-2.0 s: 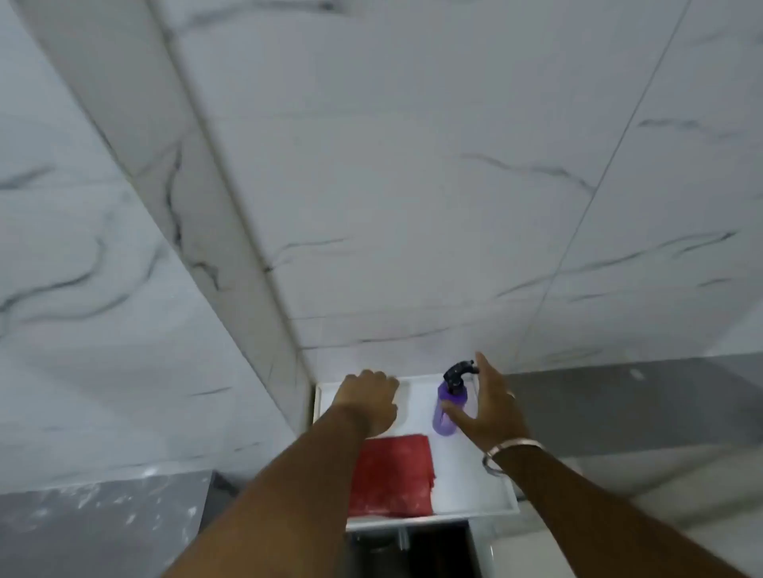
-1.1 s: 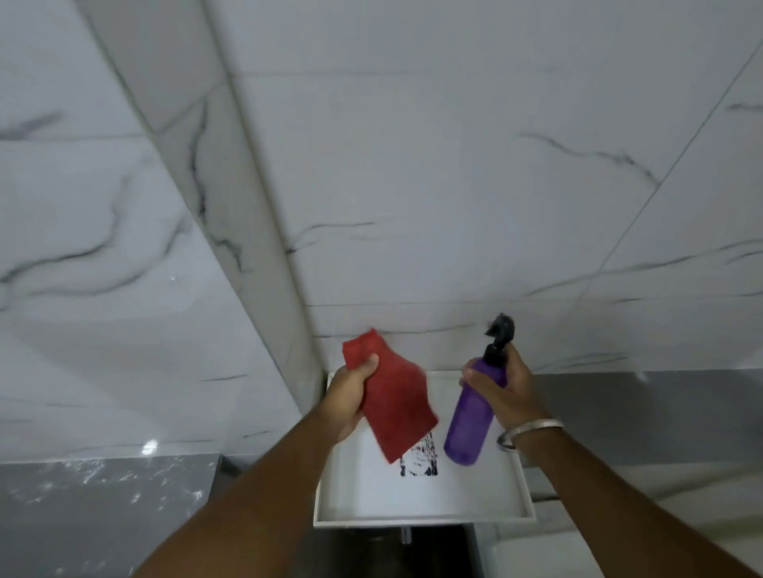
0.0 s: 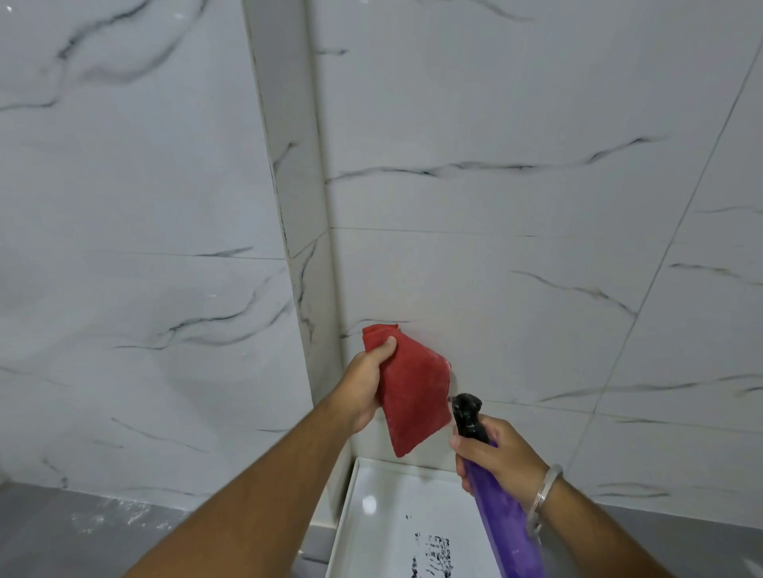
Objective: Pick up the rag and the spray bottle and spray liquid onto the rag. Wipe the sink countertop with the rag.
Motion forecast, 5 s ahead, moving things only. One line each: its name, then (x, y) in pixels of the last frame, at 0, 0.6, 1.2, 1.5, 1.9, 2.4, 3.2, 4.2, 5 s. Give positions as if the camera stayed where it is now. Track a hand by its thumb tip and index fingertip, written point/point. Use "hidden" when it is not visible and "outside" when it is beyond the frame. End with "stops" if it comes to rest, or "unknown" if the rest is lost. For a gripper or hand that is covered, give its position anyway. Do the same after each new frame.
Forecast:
red rag: (411, 387) (417, 386) (418, 393) (421, 399) (379, 419) (296, 489) outside (145, 539) (130, 538)
purple spray bottle: (497, 503) (508, 501) (510, 504) (504, 494) (469, 519) (450, 516) hidden hidden hidden
left hand: (394, 341)/(409, 349) (392, 341)/(407, 349) (392, 348)/(404, 354) (392, 355)/(405, 361) (355, 377)/(371, 381) (287, 454)/(312, 453) outside outside outside
right hand: (449, 439)/(452, 442) (457, 439)/(456, 440) (448, 446)/(451, 452) (454, 435)/(455, 436) (454, 491)/(458, 485) (357, 560)/(364, 539) outside/(46, 555) outside/(177, 536) (143, 576)/(143, 543)

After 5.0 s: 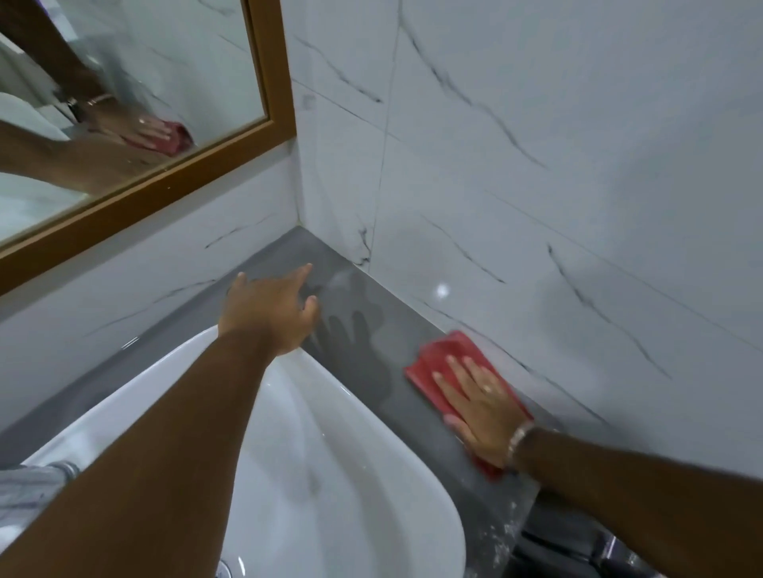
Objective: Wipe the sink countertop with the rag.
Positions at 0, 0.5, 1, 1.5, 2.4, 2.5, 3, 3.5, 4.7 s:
red rag: (455, 381) (385, 326) (435, 362) (506, 416) (512, 422) (503, 409) (443, 375) (472, 422) (482, 515)
left hand: (310, 294)/(306, 260) (308, 293)/(303, 261) (308, 294)/(304, 263) (313, 299)/(309, 269) (319, 295)/(312, 263) (317, 298)/(310, 265) (309, 288)/(303, 254) (308, 289)/(302, 255) (398, 396)/(387, 340)
right hand: (448, 418)/(440, 377) (399, 363)/(395, 323) (429, 386)/(425, 345) (501, 451)/(488, 405) (518, 463)/(501, 417) (478, 426)/(467, 384) (436, 395)/(428, 355) (466, 432)/(447, 390) (505, 538)/(470, 498)

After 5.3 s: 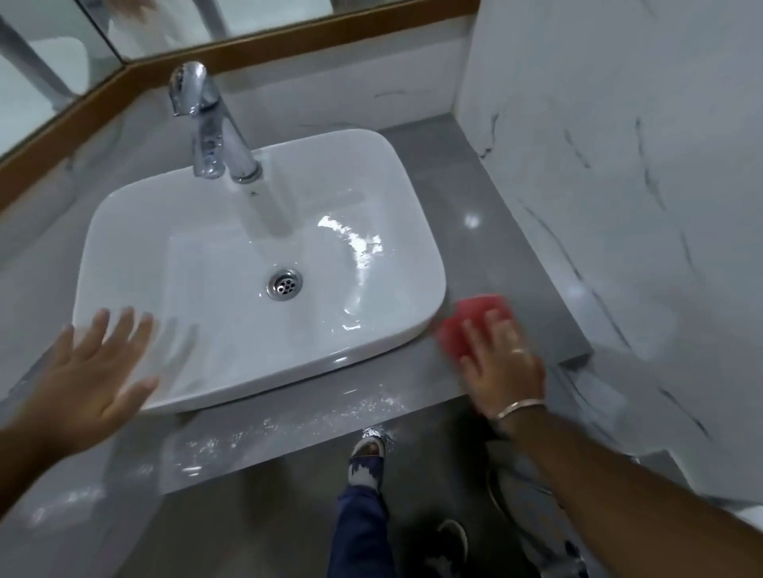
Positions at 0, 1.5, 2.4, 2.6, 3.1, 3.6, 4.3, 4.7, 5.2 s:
red rag: (477, 331) (395, 374) (507, 323) (368, 401) (393, 388) (184, 461) (78, 410) (114, 369) (15, 467)
left hand: (175, 367)/(163, 335) (158, 374)/(172, 319) (154, 377)/(178, 331) (153, 378)/(178, 331) (152, 378)/(178, 327) outside outside outside outside
right hand: (477, 357)/(485, 324) (391, 381)/(406, 345) (467, 339)/(493, 315) (317, 420)/(331, 377) (392, 397)/(391, 364) (152, 489)/(173, 445) (53, 440)/(61, 398) (91, 389)/(115, 352) outside

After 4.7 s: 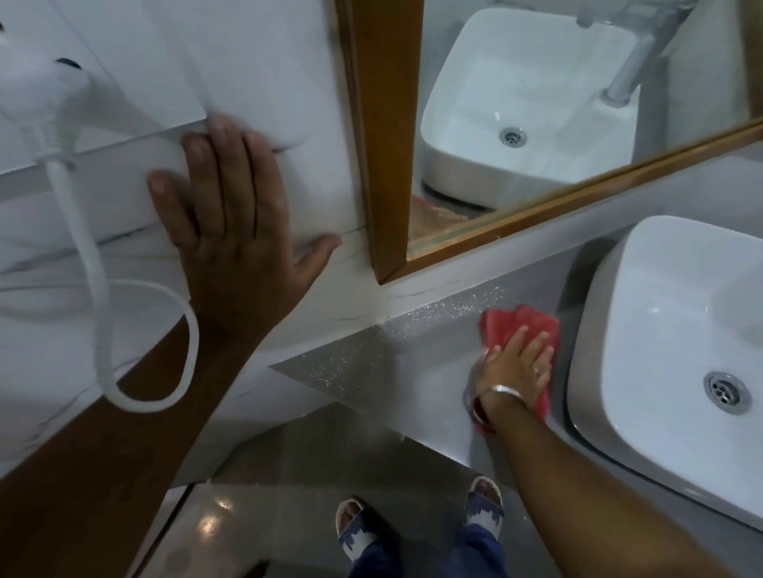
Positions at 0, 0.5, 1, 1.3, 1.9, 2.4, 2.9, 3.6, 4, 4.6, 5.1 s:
red rag: (520, 349) (411, 366) (527, 315) (443, 335) (409, 353) (440, 356) (359, 382) (508, 380) (494, 402) (532, 430) (527, 342)
left hand: (323, 214)/(223, 136) (317, 216)/(262, 137) (314, 218)/(266, 144) (318, 218)/(284, 151) (321, 219)/(291, 157) (317, 209)/(284, 147) (310, 211)/(288, 154) (308, 214)/(281, 149) (306, 218)/(280, 150) (309, 222)/(285, 167) (314, 225)/(276, 156)
right hand: (494, 351)/(523, 333) (364, 393)/(362, 363) (507, 314)/(535, 293) (401, 361)/(405, 326) (371, 387)/(360, 351) (426, 388)/(410, 343) (379, 424)/(345, 394) (481, 381)/(495, 349) (484, 408)/(482, 371) (503, 443)/(507, 395) (479, 345)/(498, 315)

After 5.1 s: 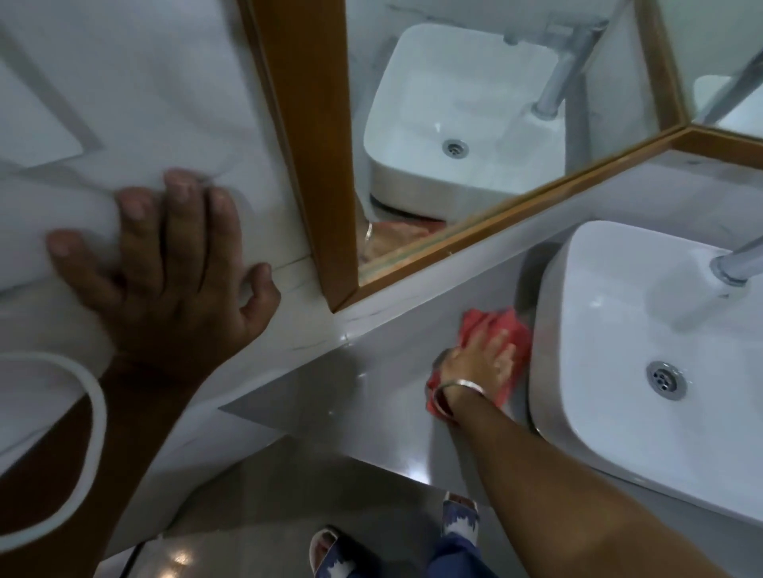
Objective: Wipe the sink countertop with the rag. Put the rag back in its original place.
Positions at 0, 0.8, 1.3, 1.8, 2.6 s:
red rag: (486, 352) (392, 441) (390, 451) outside outside
left hand: (252, 256)/(195, 185) (297, 353)/(290, 297) (380, 432)/(392, 389) outside/(636, 557) outside
right hand: (440, 359)/(456, 327) (400, 499)/(378, 449) (427, 437)/(429, 422) outside outside

